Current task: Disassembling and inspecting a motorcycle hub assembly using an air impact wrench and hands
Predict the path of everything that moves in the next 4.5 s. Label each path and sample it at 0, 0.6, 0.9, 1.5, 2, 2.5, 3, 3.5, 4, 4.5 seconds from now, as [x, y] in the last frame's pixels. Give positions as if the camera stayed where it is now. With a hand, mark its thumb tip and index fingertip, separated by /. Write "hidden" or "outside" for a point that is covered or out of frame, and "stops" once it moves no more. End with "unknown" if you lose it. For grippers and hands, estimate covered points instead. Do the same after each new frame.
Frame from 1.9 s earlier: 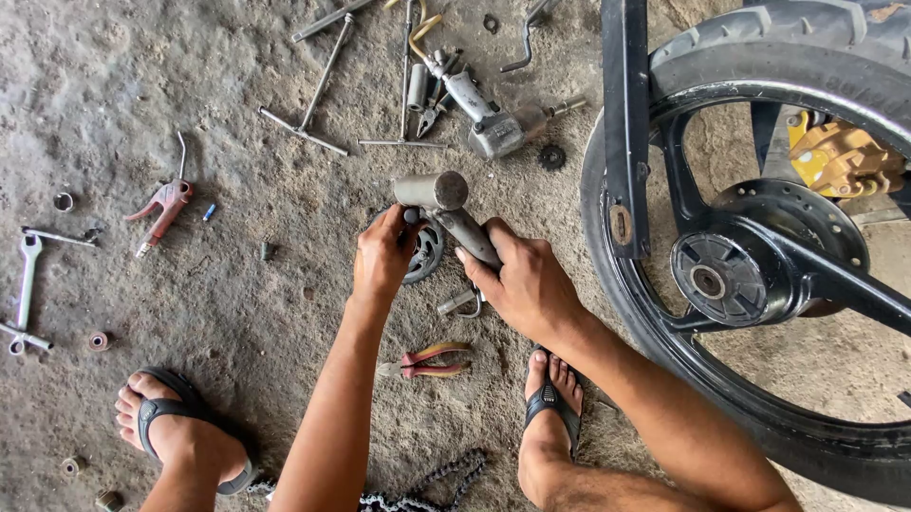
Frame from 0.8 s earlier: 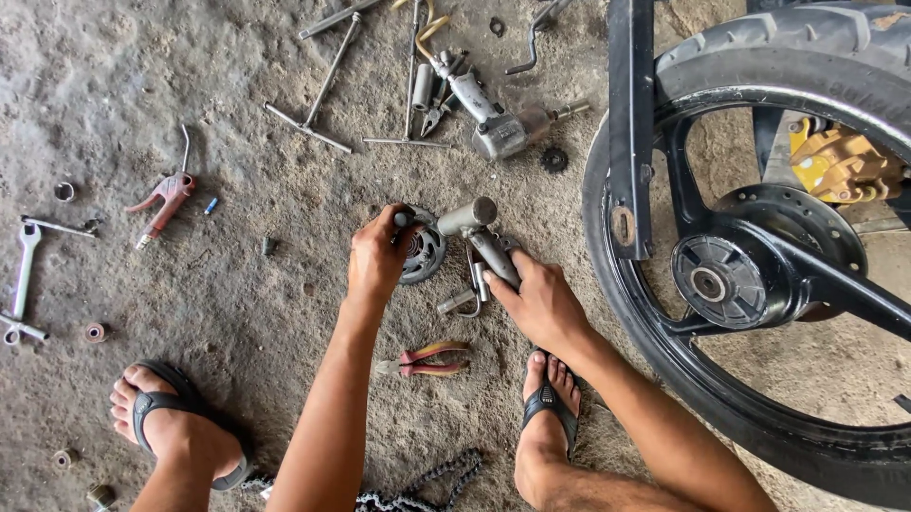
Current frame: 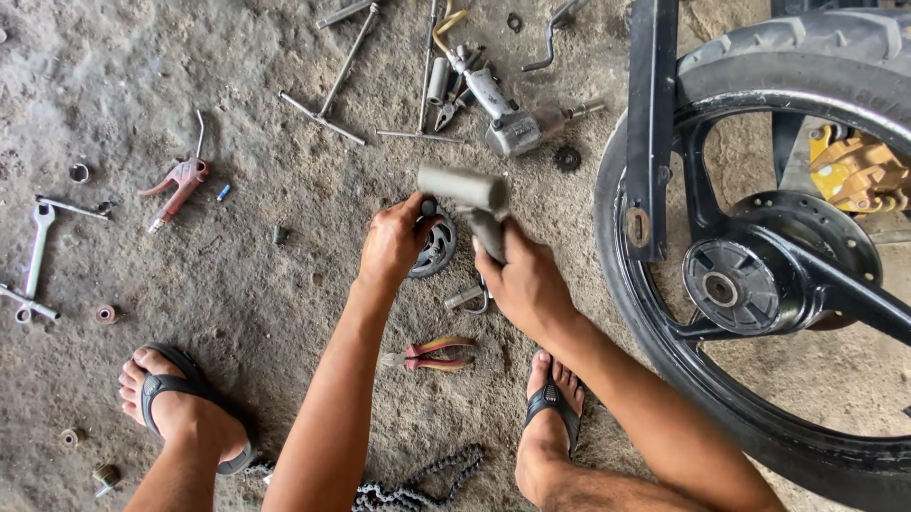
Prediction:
metal hammer: [478, 216] [501, 282] [486, 305] [493, 294] [493, 300] [463, 368] [398, 428] stops
screwdriver: [427, 208] [366, 223] [373, 246] [374, 247] [358, 224] [317, 244] [284, 259] stops
steel deep socket: [463, 297] [463, 297] [463, 297] [463, 297] [463, 297] [463, 297] [463, 297] [463, 297] [449, 318] [347, 257]
left hand: [441, 219]/[434, 206] [395, 227]/[378, 217] [398, 253]/[386, 244] [411, 247]/[393, 239] [384, 224]/[368, 217] [326, 251]/[301, 238] [351, 247]/[335, 239] [339, 248]/[335, 239] [427, 266]/[428, 261] [347, 238]/[358, 258]
right hand: [474, 242]/[483, 251] [507, 310]/[518, 318] [495, 334]/[507, 336] [496, 324]/[507, 330] [495, 328]/[507, 333] [474, 385]/[438, 347] [436, 475]/[442, 463] [515, 289]/[518, 281] [461, 321]/[465, 306] [416, 207]/[420, 187]

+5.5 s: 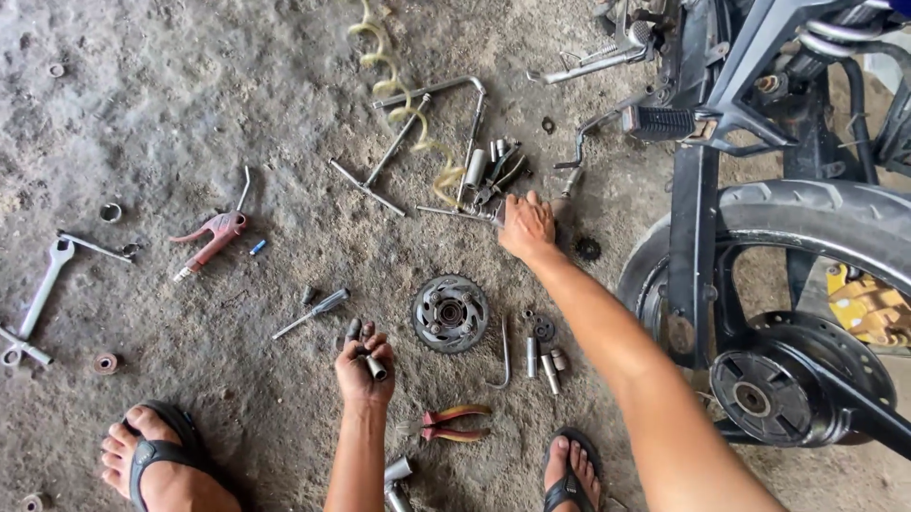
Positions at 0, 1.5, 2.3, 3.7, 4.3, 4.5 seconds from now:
air impact wrench: [518, 213] [540, 334] [516, 327] [513, 352] stops
coiled yellow air hose: [396, 88] [401, 107] [342, 87] [403, 132] [427, 142] [429, 145]
steel deep socket: [373, 366] [408, 341] hidden [411, 340] [426, 347] [439, 336]
left hand: [367, 347]/[356, 321] [419, 326]/[412, 333] [510, 364]/[503, 347] [393, 317]/[406, 327] [421, 322]/[431, 330] [429, 309]/[445, 332]
right hand: [501, 227]/[515, 200] [549, 346]/[533, 331] [495, 335]/[489, 338] [518, 356]/[522, 383] [515, 360]/[533, 390] [511, 361]/[533, 382]

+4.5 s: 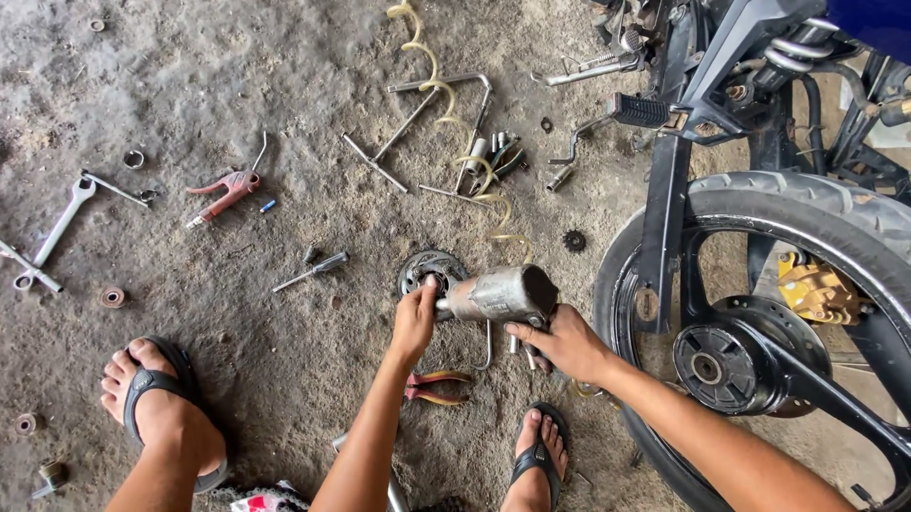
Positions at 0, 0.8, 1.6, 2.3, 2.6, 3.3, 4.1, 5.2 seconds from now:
air impact wrench: [510, 297] [483, 285] [476, 292] [481, 283] [481, 286] [479, 292] [494, 289] [487, 297]
sprocket hub: [433, 282] [433, 282] [425, 284] [427, 283] [425, 294] [430, 298] stops
coiled yellow air hose: [453, 121] [478, 137] [473, 140] [475, 144] [463, 150] [473, 144] [475, 149] [478, 160]
steel deep socket: [440, 304] hidden hidden hidden hidden hidden [326, 301] [382, 289]
left hand: [433, 281]/[445, 305] [452, 305]/[453, 290] [402, 278]/[397, 285] [402, 280]/[398, 288] [403, 297]/[401, 303] [433, 307]/[419, 276] [346, 295]/[331, 288] [406, 292]/[396, 278]
right hand: [508, 319]/[525, 341] [488, 304]/[507, 309] [494, 323]/[500, 318] [481, 321]/[492, 312] [485, 314]/[503, 325] [484, 320]/[498, 314] [496, 318]/[512, 320] [496, 330]/[503, 337]

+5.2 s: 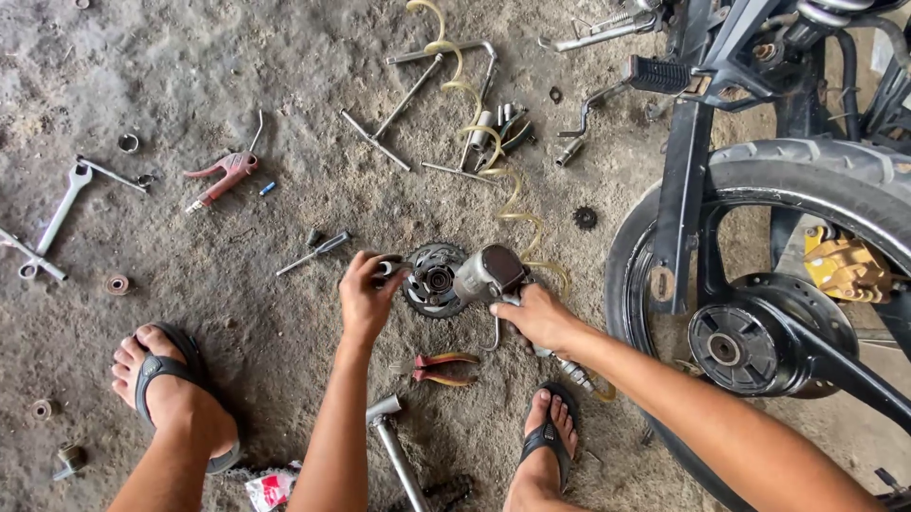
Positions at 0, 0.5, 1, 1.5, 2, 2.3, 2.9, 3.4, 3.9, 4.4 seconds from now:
air impact wrench: [492, 276] [469, 259] [443, 259] [439, 257] [436, 258] [438, 257] [435, 256] [439, 261] [436, 265] [439, 272]
sprocket hub: [436, 279] [436, 279] [436, 279] [436, 288] [433, 287] [433, 283] [428, 276] [426, 268] [415, 266] [411, 268]
coiled yellow air hose: [481, 131] [463, 113] [462, 105] [465, 104] [452, 102] [452, 105] [450, 105] [457, 103] [439, 108] [447, 114]
steel deep socket: [384, 269] [414, 273] hidden hidden hidden hidden hidden hidden hidden hidden
left hand: [409, 271]/[398, 257] [425, 278]/[419, 262] [427, 274]/[419, 260] [413, 287]/[400, 279] [415, 291]/[405, 290] [421, 289]/[410, 288] [426, 288]/[418, 287] [431, 289]/[422, 289] [433, 293]/[424, 297] [435, 297]/[431, 301]
right hand: [502, 310]/[509, 316] [477, 290]/[487, 294] [456, 285]/[468, 280] [459, 285]/[469, 281] [454, 286]/[465, 289] [456, 289]/[468, 296] [450, 291]/[466, 302] [455, 297]/[470, 308] [455, 302]/[469, 318] [456, 308]/[473, 330]

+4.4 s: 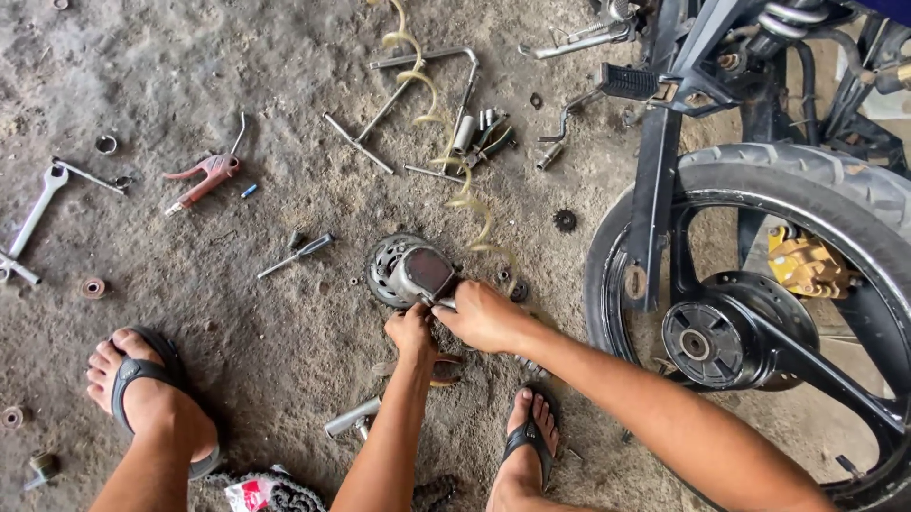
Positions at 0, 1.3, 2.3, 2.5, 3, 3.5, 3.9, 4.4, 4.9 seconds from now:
air impact wrench: [426, 274] [484, 252] [417, 254] [406, 246] [402, 249] [401, 251] [399, 256] stops
coiled yellow air hose: [433, 119] [457, 123] [446, 143] [435, 141] [442, 131] [444, 129] [440, 131] [436, 136] [425, 140]
steel deep socket: hidden [321, 293] [374, 279] [373, 279] hidden hidden hidden hidden hidden
left hand: [423, 300]/[420, 304] [344, 280]/[326, 276] [391, 278]/[385, 263] [391, 279]/[385, 272] [392, 274]/[385, 260] [400, 275]/[353, 241] [396, 278]/[385, 265] [390, 298]/[380, 296] [394, 298]/[383, 298]
right hand: [443, 309]/[459, 331] [484, 286]/[496, 299] [434, 284]/[443, 288] [407, 278]/[428, 290] [421, 275]/[439, 288] [418, 278]/[439, 295] [427, 283]/[447, 297] [424, 281]/[441, 287] [423, 290]/[439, 300]

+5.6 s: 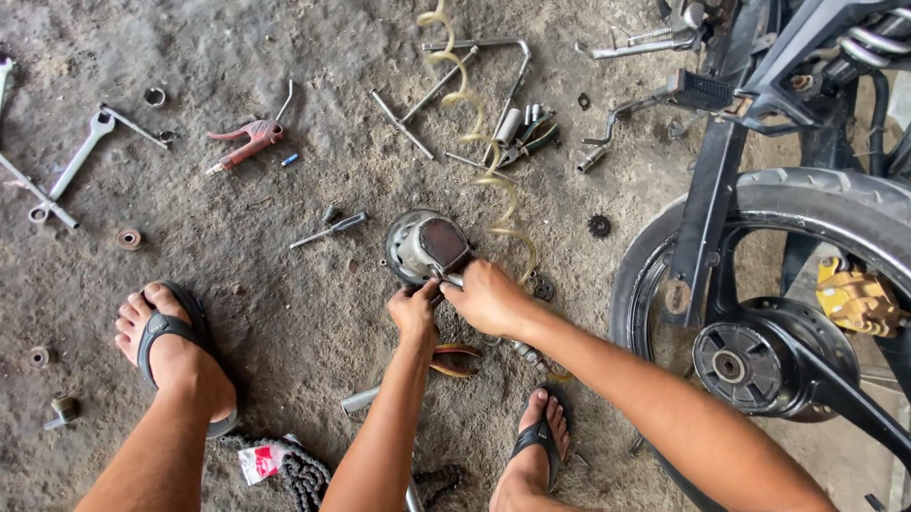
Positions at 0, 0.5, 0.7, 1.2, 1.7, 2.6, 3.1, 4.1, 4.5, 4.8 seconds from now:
air impact wrench: [437, 249] [439, 252] [434, 257] [434, 256] [430, 258] [453, 256] [515, 269] [483, 244] [450, 229] [412, 216]
sprocket hub: [414, 247] [408, 248] [402, 252] [399, 252] [396, 256] [401, 262] stops
coiled yellow air hose: [478, 137] [474, 133] [473, 134] [478, 135] [470, 139] [483, 139] [501, 131] [497, 130] [486, 129] [467, 118]
steel deep socket: hidden hidden hidden hidden hidden [395, 271] [457, 314] [360, 245] [382, 235] hidden
left hand: [435, 277]/[424, 280] [436, 282]/[431, 284] [435, 286]/[434, 290] [437, 288]/[437, 292] [434, 288]/[436, 294] [406, 283]/[397, 265] [468, 321]/[466, 299] [377, 240]/[366, 226] [395, 245]/[391, 227] [393, 248]/[387, 233]
right hand: [451, 287]/[463, 304] [448, 291]/[461, 313] [449, 293]/[463, 314] [442, 296]/[458, 313] [439, 311]/[459, 314] [466, 293]/[476, 301] [517, 301]/[531, 305] [494, 285]/[502, 294] [464, 270]/[470, 275] [423, 251]/[435, 262]

